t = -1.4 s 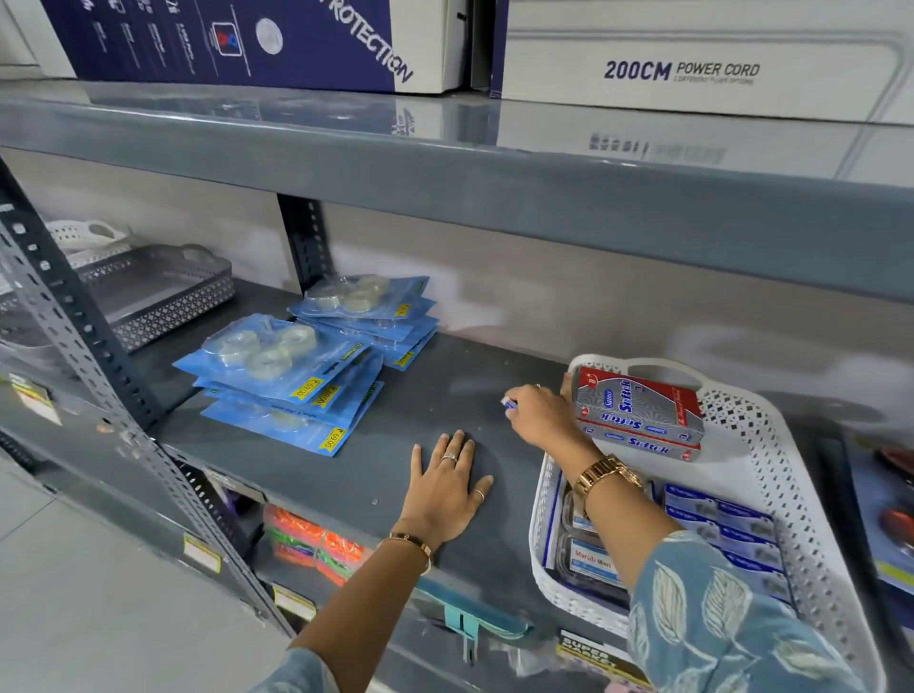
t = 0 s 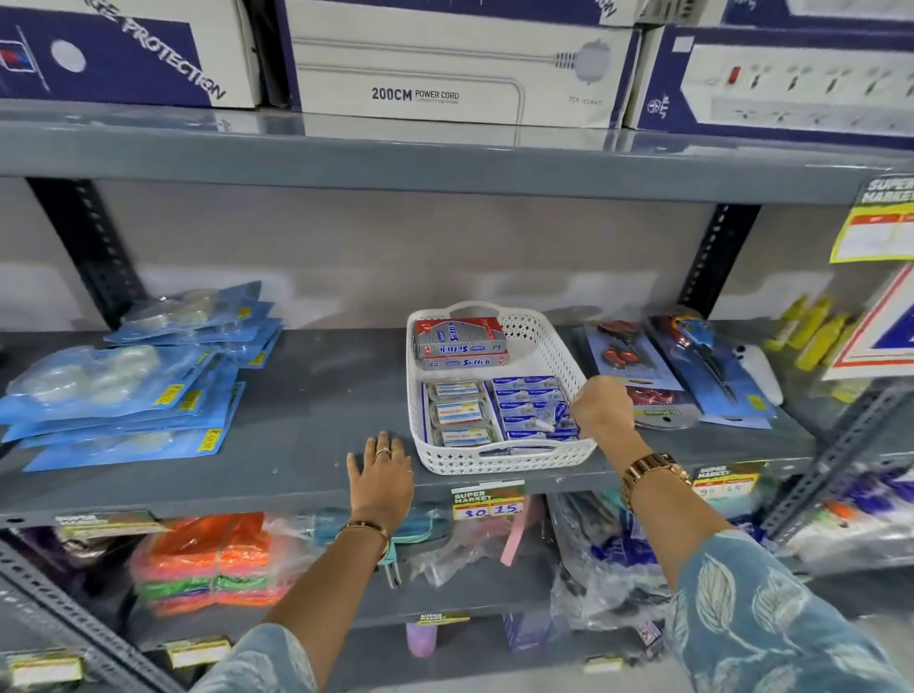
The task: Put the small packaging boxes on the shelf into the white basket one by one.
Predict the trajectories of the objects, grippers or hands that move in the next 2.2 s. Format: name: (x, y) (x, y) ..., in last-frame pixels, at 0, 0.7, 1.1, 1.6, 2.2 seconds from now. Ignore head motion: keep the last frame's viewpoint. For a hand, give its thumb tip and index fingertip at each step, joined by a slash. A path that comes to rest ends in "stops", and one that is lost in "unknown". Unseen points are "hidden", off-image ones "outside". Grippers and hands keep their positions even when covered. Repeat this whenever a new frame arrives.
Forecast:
small blue and white box: (563, 413) (542, 409) hidden hidden hidden
right hand: (583, 409)/(585, 410) (545, 433)/(554, 413) (568, 416)/(563, 406) (568, 425)/(560, 400) (556, 412)/(554, 398)

